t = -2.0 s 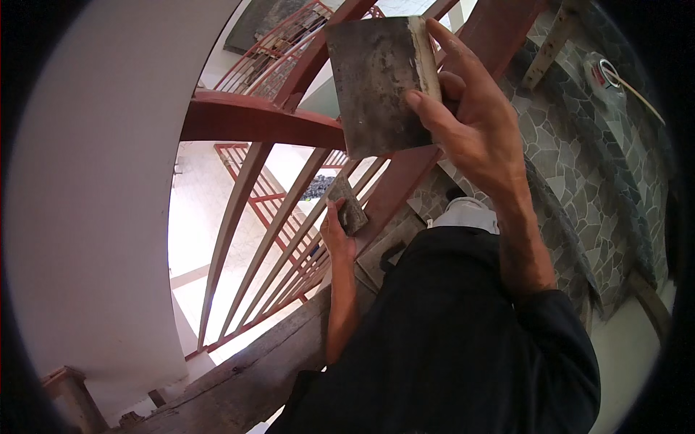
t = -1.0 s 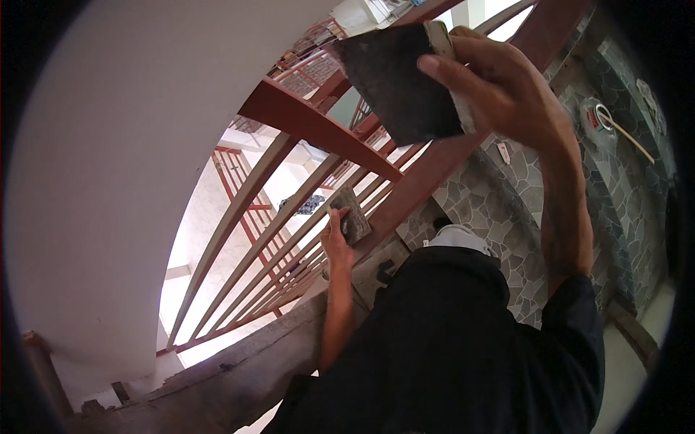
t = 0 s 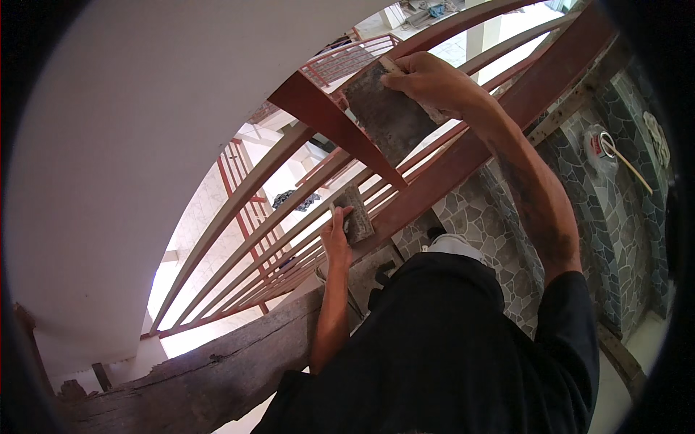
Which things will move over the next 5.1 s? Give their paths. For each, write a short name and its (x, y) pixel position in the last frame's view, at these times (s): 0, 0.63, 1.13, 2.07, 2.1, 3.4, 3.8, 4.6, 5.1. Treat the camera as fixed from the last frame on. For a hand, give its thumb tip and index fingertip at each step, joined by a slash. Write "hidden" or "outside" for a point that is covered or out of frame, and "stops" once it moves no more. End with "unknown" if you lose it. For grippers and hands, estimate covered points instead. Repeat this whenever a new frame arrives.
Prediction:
metal putty scraper with wooden grip: (392, 111) (382, 98) (405, 135) (390, 172) (390, 174) (448, 254) (507, 226) (509, 213) (519, 210)
metal putty scraper with wooden grip: (352, 215) (349, 215) (348, 216) (337, 230) (336, 232) (349, 237) (352, 223) (386, 119) (384, 163)
left hand: (337, 210)/(350, 210) (335, 210)/(347, 210) (334, 211)/(345, 212) (335, 225)/(335, 219) (339, 229)/(334, 219) (339, 235)/(336, 225) (342, 225)/(322, 198) (392, 133)/(367, 110) (388, 181)/(370, 153)
right hand: (381, 79)/(389, 87) (380, 66)/(382, 70) (410, 122)/(406, 114) (405, 162)/(398, 160) (405, 165)/(397, 162) (458, 247)/(451, 245) (514, 219)/(510, 216) (517, 205)/(511, 201) (527, 202)/(524, 199)

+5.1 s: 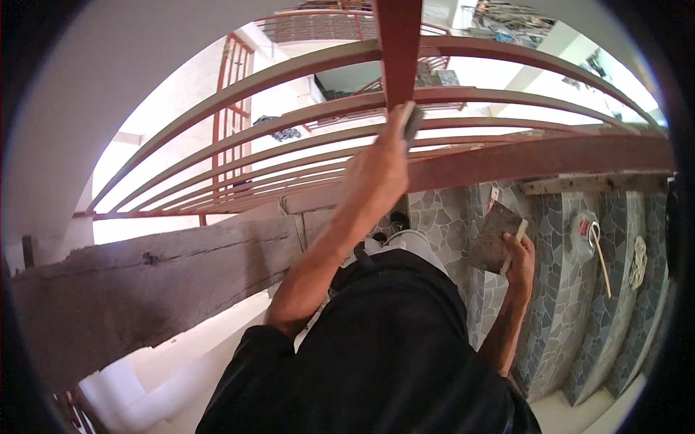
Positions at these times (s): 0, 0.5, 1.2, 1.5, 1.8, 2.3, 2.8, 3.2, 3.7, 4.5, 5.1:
metal putty scraper with wooden grip: (497, 239) (490, 246) (447, 199) (440, 200) (450, 209) (487, 259) (486, 269) (487, 263) (486, 261) (493, 263) (516, 204)
metal putty scraper with wooden grip: (412, 125) (354, 169) (344, 166) (337, 170) (343, 171) (333, 180) (335, 188) (337, 189) (334, 191) (344, 204) (472, 245)
left hand: (405, 144)/(403, 108) (342, 164)/(332, 142) (330, 159)/(324, 139) (325, 165)/(320, 143) (327, 164)/(326, 143) (320, 174)/(318, 154) (323, 183)/(323, 162) (323, 185)/(324, 161) (322, 186)/(322, 165) (330, 193)/(333, 176) (470, 250)/(466, 234)
right hand: (509, 236)/(506, 232) (503, 246)/(496, 234) (476, 185)/(463, 174) (468, 186)/(455, 174) (473, 204)/(461, 191) (508, 259)/(508, 244) (500, 273)/(501, 256) (499, 272)/(503, 256) (502, 265)/(524, 261) (503, 262)/(503, 254) (526, 206)/(523, 199)

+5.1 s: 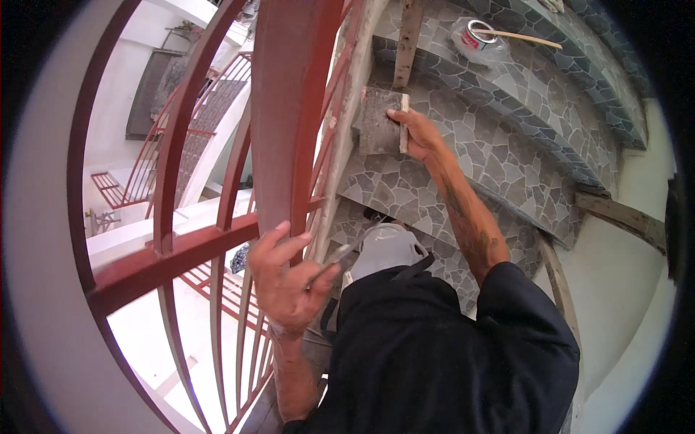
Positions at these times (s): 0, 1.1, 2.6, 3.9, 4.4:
metal putty scraper with wooden grip: (383, 123) (355, 62) (361, 61) (361, 61) (360, 67)
metal putty scraper with wooden grip: (335, 264) (340, 217) (328, 221) (334, 244) (336, 228)
left hand: (339, 267)/(317, 267) (340, 238)/(328, 239) (343, 236)/(332, 235) (338, 258)/(328, 256) (342, 241)/(329, 246)
right hand: (390, 113)/(383, 110) (337, 66)/(339, 56) (343, 70)/(345, 69) (343, 69)/(346, 62) (338, 77)/(343, 69)

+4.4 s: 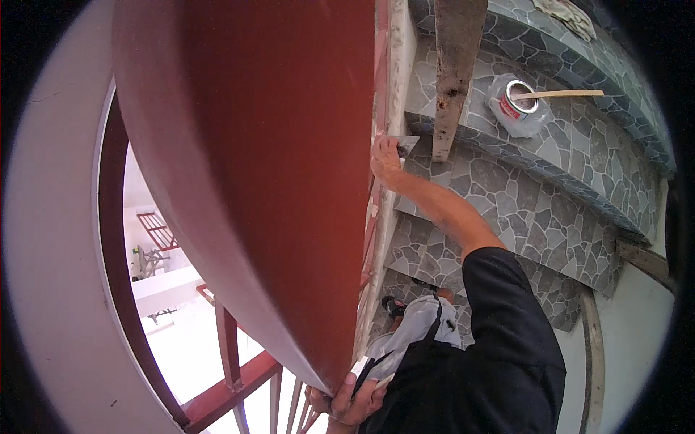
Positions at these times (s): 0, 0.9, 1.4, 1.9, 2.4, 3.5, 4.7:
right hand: (377, 160)/(381, 150) (389, 151)/(389, 137) (380, 159)/(383, 152) (380, 150)/(383, 147) (376, 159)/(377, 153) stops

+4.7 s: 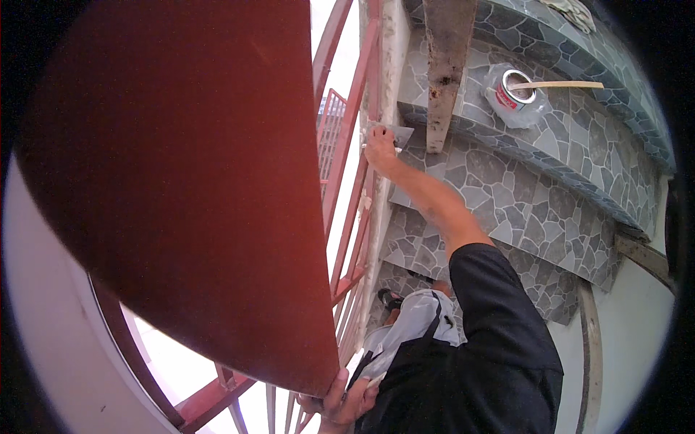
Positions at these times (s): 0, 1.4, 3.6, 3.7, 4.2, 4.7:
metal putty scraper with wooden grip: (389, 136) (436, 220) (517, 275) (516, 290) (514, 281) (492, 303)
metal putty scraper with wooden grip: (370, 370) (401, 386) (431, 306) (439, 306) (441, 306) (454, 303)
left hand: (369, 384)/(362, 381) (391, 407)/(384, 400) (422, 307)/(408, 268) (430, 305)/(419, 267) (439, 305)/(432, 271) (448, 298)/(443, 266)
right hand: (372, 149)/(375, 144) (443, 208)/(433, 203) (516, 270)/(514, 246) (530, 262)/(514, 243) (509, 274)/(511, 251) (484, 313)/(485, 302)

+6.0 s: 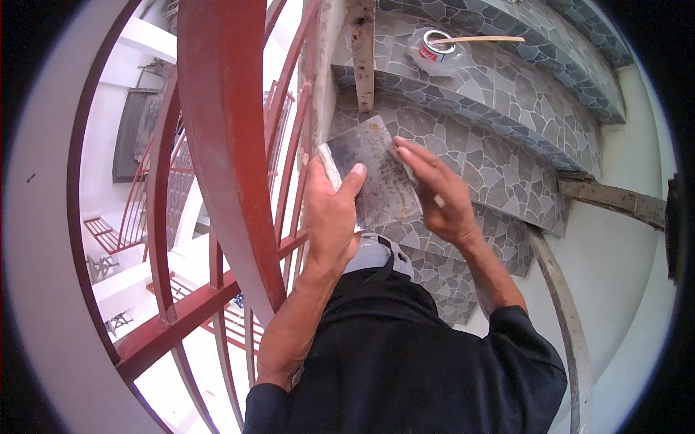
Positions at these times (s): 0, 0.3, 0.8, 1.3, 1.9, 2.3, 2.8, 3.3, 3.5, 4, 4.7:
metal putty scraper with wooden grip: (414, 177) (437, 167) (424, 149) (439, 165) (414, 179) (394, 185) (399, 197) (376, 152) (342, 118) (332, 101) (321, 110)
metal putty scraper with wooden grip: (370, 175) (366, 174) (365, 177) (352, 174) (351, 182) (352, 178) (340, 167) (374, 247) (346, 258) (332, 262) (329, 262)
left hand: (360, 168)/(347, 147) (360, 168)/(349, 146) (363, 173)/(345, 146) (351, 175)/(327, 148) (338, 177)/(326, 148) (338, 170)/(332, 143) (326, 159)/(318, 139) (362, 265)/(362, 247) (339, 282)/(340, 264) (329, 282)/(332, 267) (339, 284)/(334, 267)
right hand: (413, 183)/(402, 148) (436, 178)/(414, 144) (443, 157)/(412, 134) (442, 177)/(421, 162) (422, 162)/(396, 146) (403, 169)/(374, 153) (407, 176)/(380, 161) (379, 144)/(371, 131) (341, 121)/(338, 110) (311, 105)/(312, 96) (318, 97)/(326, 104)

